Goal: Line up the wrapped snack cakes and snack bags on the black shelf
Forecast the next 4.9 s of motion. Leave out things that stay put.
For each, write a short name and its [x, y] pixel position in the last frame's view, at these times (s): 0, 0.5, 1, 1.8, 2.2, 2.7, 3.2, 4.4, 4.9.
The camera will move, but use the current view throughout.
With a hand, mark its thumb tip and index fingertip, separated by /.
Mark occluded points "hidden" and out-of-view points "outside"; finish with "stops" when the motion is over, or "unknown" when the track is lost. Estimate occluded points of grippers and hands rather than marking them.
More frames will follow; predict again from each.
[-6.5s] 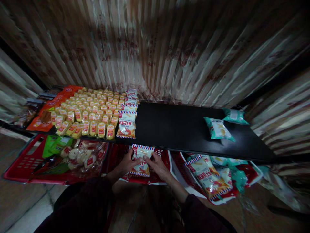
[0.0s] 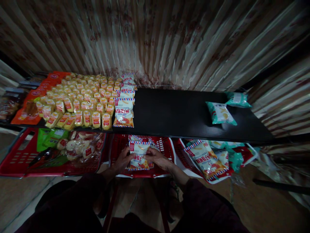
white snack bag with striped edges and red lettering: [139, 155] [138, 157] [142, 154] [149, 132] [152, 131] [155, 128] [152, 131] [148, 129] [149, 126]
left hand: [137, 154]/[136, 149] [137, 153]/[136, 149] [138, 149]/[138, 148] [143, 128]/[142, 131] [144, 128]/[140, 122] [147, 136]/[149, 128] [148, 139]/[147, 126] unknown
right hand: [143, 157]/[140, 152] [147, 147]/[143, 150] [151, 141]/[148, 146] [156, 142]/[151, 133] [158, 139]/[154, 131] [171, 132]/[158, 130] [163, 136]/[158, 130] [161, 136]/[158, 129] [159, 134]/[157, 127]

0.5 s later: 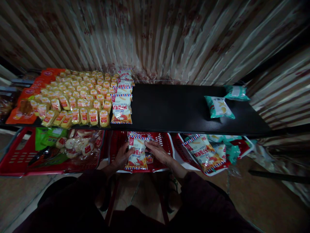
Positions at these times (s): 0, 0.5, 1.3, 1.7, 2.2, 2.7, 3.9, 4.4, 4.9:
white snack bag with striped edges and red lettering: [137, 153] [141, 150] [147, 129] [151, 127] [153, 124] [150, 127] [147, 125] [147, 122] [146, 120]
left hand: [136, 150]/[135, 146] [137, 145]/[137, 144] [141, 124]/[141, 127] [142, 124]/[138, 118] [145, 132]/[147, 124] [146, 135]/[145, 123] unknown
right hand: [145, 143]/[142, 146] [149, 137]/[146, 142] [155, 138]/[149, 130] [156, 135]/[152, 127] [169, 127]/[156, 126] [161, 132]/[156, 126] [160, 132]/[157, 125] [158, 130]/[155, 123] [155, 129]/[154, 116]

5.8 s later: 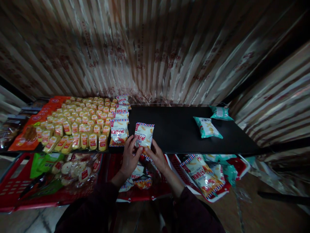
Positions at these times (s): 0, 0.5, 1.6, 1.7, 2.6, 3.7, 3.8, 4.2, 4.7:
white snack bag with striped edges and red lettering: [144, 137] [146, 136] [144, 130] [144, 126] [142, 110] [138, 107] stops
left hand: [140, 148]/[138, 137] [139, 146]/[137, 140] [137, 142]/[136, 136] [139, 138]/[137, 133] [138, 120]/[136, 114] stops
right hand: [146, 147]/[146, 136] [151, 143]/[151, 136] [151, 127]/[150, 126] [151, 132]/[151, 129] [147, 116]/[149, 115] [143, 112]/[142, 112] stops

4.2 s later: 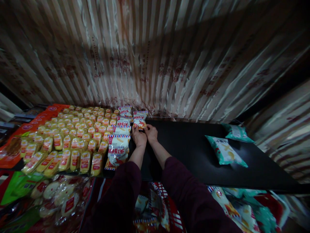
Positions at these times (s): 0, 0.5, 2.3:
left hand: [140, 133]/[140, 126] [140, 133]/[139, 127] [135, 202]/[140, 197]
right hand: [146, 128]/[145, 126] [145, 128]/[145, 125] [142, 201]/[137, 197]

